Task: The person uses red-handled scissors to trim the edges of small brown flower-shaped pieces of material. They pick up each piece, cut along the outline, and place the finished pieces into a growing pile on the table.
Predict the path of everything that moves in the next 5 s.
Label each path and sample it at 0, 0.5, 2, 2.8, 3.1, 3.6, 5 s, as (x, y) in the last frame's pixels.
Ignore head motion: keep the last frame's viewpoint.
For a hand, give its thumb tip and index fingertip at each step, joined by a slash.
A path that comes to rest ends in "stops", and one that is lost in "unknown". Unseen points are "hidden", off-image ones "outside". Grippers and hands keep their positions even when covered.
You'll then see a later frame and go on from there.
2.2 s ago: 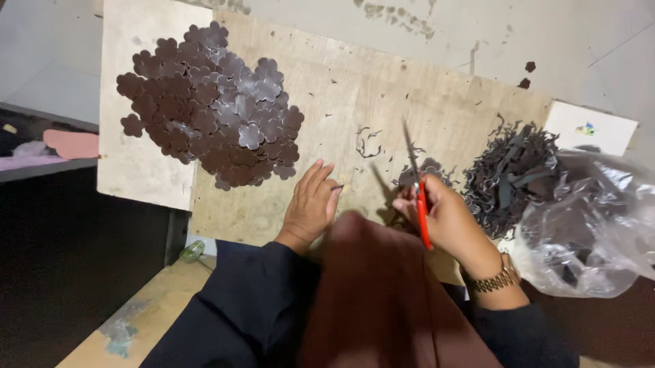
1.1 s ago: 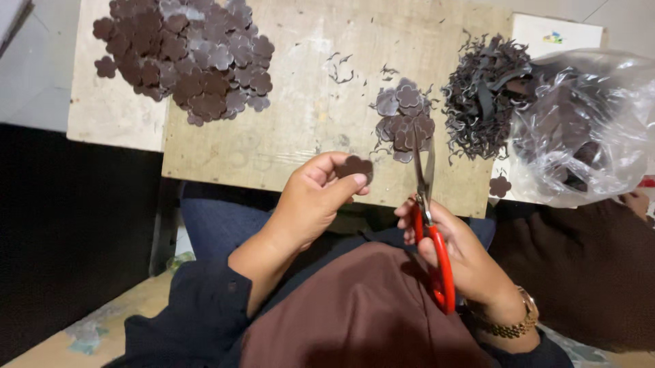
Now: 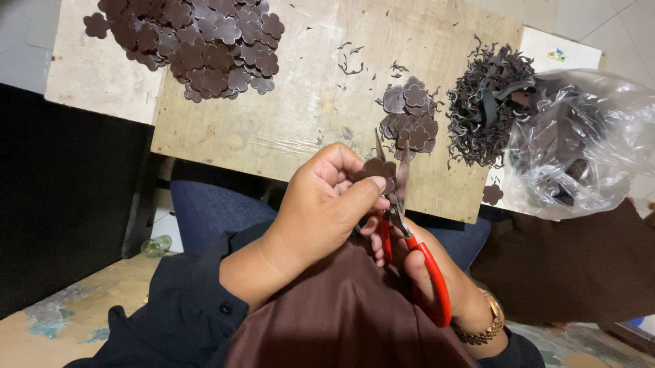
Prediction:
red-handled scissors: (401, 227) (387, 225) (384, 211) (381, 206) (380, 206) (379, 209) (375, 204)
brown flower-shaped piece: (377, 175) (361, 179) (365, 151) (361, 146) (361, 143) (362, 145) (358, 151)
left hand: (378, 182)/(367, 178) (365, 186)/(353, 180) (367, 160)/(360, 154) (364, 155)/(358, 145) (360, 153)/(353, 140) (355, 151)/(347, 134) (357, 157)/(352, 148)
right hand: (419, 255)/(367, 225) (402, 262)/(353, 227) (393, 245)/(352, 215) (393, 236)/(360, 232) (393, 237)/(362, 235) (386, 233)/(363, 234) (384, 233)/(355, 224)

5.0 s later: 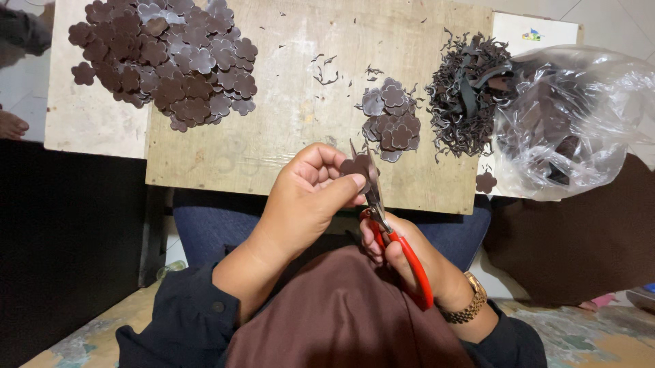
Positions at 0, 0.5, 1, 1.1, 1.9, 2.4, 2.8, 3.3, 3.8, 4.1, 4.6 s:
red-handled scissors: (382, 221) (383, 223) (383, 224) (383, 224) (386, 223) (387, 224) (384, 222) (418, 168) (431, 156) (435, 140) (429, 141)
brown flower-shaped piece: (357, 172) (358, 181) (356, 181) (356, 181) (369, 191) (367, 192) (357, 186) hidden hidden hidden hidden
left hand: (357, 178)/(352, 170) (359, 186)/(355, 184) (358, 186)/(353, 185) (358, 185)/(354, 186) (363, 192)/(360, 192) (364, 190)/(361, 189) (354, 188)/(355, 181) (229, 93)/(213, 80) (328, 168)/(279, 118) (379, 176)/(349, 114) (396, 155)/(398, 120)
right hand: (394, 248)/(365, 243) (401, 257)/(354, 226) (400, 256)/(355, 230) (395, 249)/(356, 238) (398, 247)/(357, 234) (398, 246)/(370, 247) (388, 243)/(376, 247) (408, 192)/(414, 181) (419, 168)/(436, 160) (420, 152)/(438, 148) (418, 152)/(438, 143)

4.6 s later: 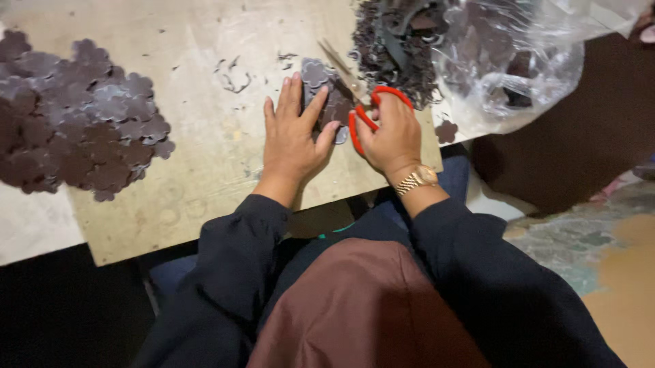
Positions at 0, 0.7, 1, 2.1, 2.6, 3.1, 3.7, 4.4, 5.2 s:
red-handled scissors: (364, 99) (338, 93) (309, 120) (269, 177) (365, 110) (352, 97) (348, 78) (348, 76) (348, 73)
left hand: (336, 126)/(324, 89) (327, 129)/(324, 104) (330, 129)/(325, 100) (337, 129)/(324, 92) (328, 110)/(315, 82) (334, 107)/(313, 82) (322, 82)/(283, 41) (324, 76)/(279, 40) (319, 77)/(280, 44)
right hand: (357, 114)/(374, 97) (355, 121)/(358, 94) (333, 130)/(333, 110) (291, 182)/(290, 163) (357, 119)/(370, 96) (350, 109)/(361, 88) (341, 89)/(357, 64) (341, 88)/(363, 60) (339, 85)/(356, 63)

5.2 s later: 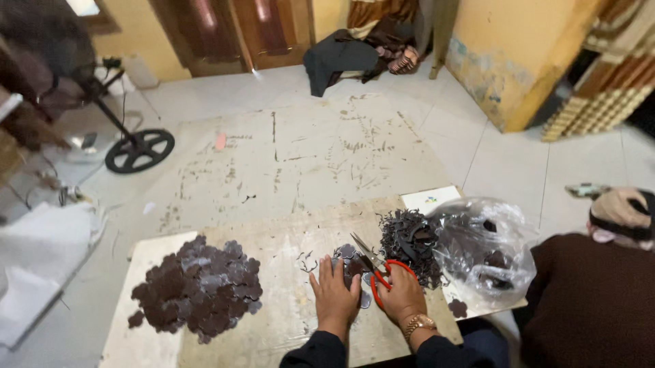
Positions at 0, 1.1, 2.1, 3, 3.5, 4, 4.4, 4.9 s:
red-handled scissors: (379, 266) (376, 265) (375, 267) (378, 271) (378, 270) (377, 269) (378, 271) (377, 283)
brown flower-shaped piece: hidden hidden hidden (353, 268) (345, 281) (343, 286) (357, 284) (343, 276)
left hand: (361, 268)/(339, 249) (359, 268)/(336, 248) (357, 270)/(343, 253) (351, 273)/(347, 265) (338, 285)/(337, 284) (331, 282)/(341, 274) (354, 286)/(353, 265) (345, 276)/(344, 263)
right hand: (373, 273)/(383, 260) (372, 275)/(382, 261) (373, 276)/(382, 263) (372, 281)/(382, 266) (374, 282)/(383, 269) (372, 282)/(382, 269) (371, 283)/(381, 271) (369, 296)/(364, 284)

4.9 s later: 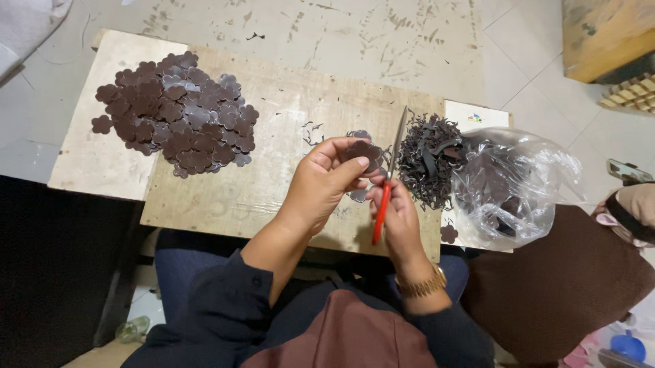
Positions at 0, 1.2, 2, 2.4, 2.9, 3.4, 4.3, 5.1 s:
red-handled scissors: (389, 179) (375, 206) (378, 209) (377, 208) (380, 206) (377, 209) (377, 211) (374, 217)
left hand: (365, 159)/(367, 143) (355, 159)/(363, 142) (367, 168)/(349, 134) (369, 170)/(349, 136) (356, 163)/(349, 136) (367, 170)/(346, 133) (365, 172)/(345, 134) (358, 173)/(342, 136)
right hand: (376, 189)/(372, 175) (391, 235)/(349, 219) (394, 242)/(348, 219) (391, 240)/(351, 222) (395, 238)/(353, 222) (397, 248)/(348, 222) (394, 242)/(360, 239) (384, 242)/(361, 245)

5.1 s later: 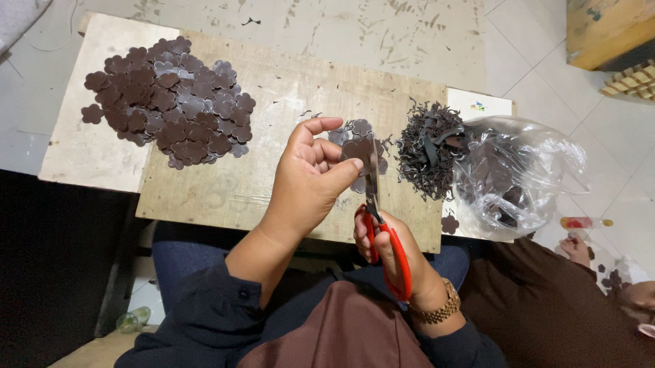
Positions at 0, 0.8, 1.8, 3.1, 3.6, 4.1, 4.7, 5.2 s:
red-handled scissors: (374, 209) (377, 208) (378, 209) (385, 212) (387, 211) (387, 210) (385, 209) (381, 209)
brown flower-shaped piece: (360, 154) (364, 156) (366, 158) (374, 178) (377, 177) (373, 175) (365, 169) (356, 164)
left hand: (357, 164)/(340, 125) (363, 168)/(347, 129) (366, 171)/(355, 132) (376, 183)/(368, 184) (379, 182)/(369, 185) (374, 176)/(370, 180) (367, 168)/(362, 171) (361, 160)/(358, 165)
right hand: (384, 234)/(361, 237) (393, 238)/(362, 234) (394, 242)/(357, 232) (407, 243)/(361, 237) (402, 236)/(364, 229) (400, 231)/(370, 233) (393, 228)/(371, 236) (386, 230)/(371, 239)

